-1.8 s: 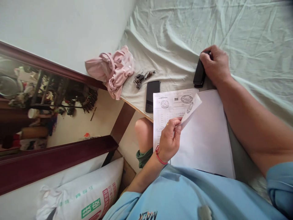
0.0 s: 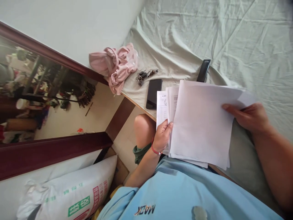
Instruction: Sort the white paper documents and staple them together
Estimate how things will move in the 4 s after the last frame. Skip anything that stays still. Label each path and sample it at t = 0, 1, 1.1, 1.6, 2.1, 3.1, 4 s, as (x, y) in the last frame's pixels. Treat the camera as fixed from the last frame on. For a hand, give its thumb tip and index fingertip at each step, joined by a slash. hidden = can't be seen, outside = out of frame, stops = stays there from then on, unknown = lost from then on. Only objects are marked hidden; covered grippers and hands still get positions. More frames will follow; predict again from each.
stack of white paper documents: (201, 124) (208, 117) (206, 118) (215, 116) (207, 126) (208, 127) (210, 128)
right hand: (223, 107)/(226, 109) (238, 98)/(243, 94) (231, 102)/(236, 100) (250, 92)/(253, 88) (231, 101)/(234, 105) (225, 105)/(226, 102) (230, 101)/(236, 95)

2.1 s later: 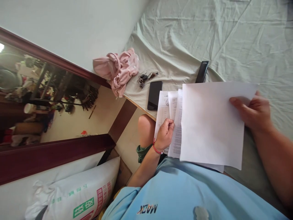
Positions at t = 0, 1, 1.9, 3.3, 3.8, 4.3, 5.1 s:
left hand: (175, 122)/(174, 126) (179, 119)/(176, 114) (180, 117)/(184, 119) (178, 118)/(176, 113) (171, 115)/(178, 115) (175, 119)/(182, 125) (179, 117)/(184, 122)
right hand: (230, 101)/(232, 105) (224, 105)/(225, 102) (229, 101)/(234, 95) (229, 100)/(233, 89) (239, 96)/(241, 95) (235, 99)/(240, 103) (239, 95)/(248, 95)

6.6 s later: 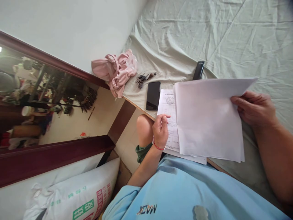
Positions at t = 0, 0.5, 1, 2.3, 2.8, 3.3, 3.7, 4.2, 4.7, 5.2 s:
stack of white paper documents: (207, 120) (210, 114) (204, 122) (206, 128) (204, 128) (196, 120) (196, 128) (192, 127) (187, 127) (193, 132)
left hand: (164, 116)/(169, 117) (161, 125)/(159, 129) (171, 129)/(172, 127) (176, 126)/(178, 128) (177, 127)/(179, 127) (168, 131)/(170, 130) (170, 132)/(171, 132) (157, 129)/(158, 129) (165, 130)/(162, 138) (169, 139)/(168, 146)
right hand: (230, 100)/(229, 95) (233, 96)/(235, 94) unknown

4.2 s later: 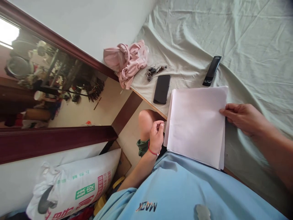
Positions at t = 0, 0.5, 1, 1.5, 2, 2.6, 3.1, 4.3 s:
stack of white paper documents: (199, 124) (195, 123) (201, 129) (200, 131) (201, 131) (201, 132) (204, 130) (215, 126)
left hand: (163, 123)/(164, 123) (171, 124)/(167, 133) (175, 134)/(173, 141) (171, 110)/(171, 108) (182, 97)/(182, 105) (182, 101)/(184, 109) (182, 104)/(181, 111) (194, 98)/(197, 104)

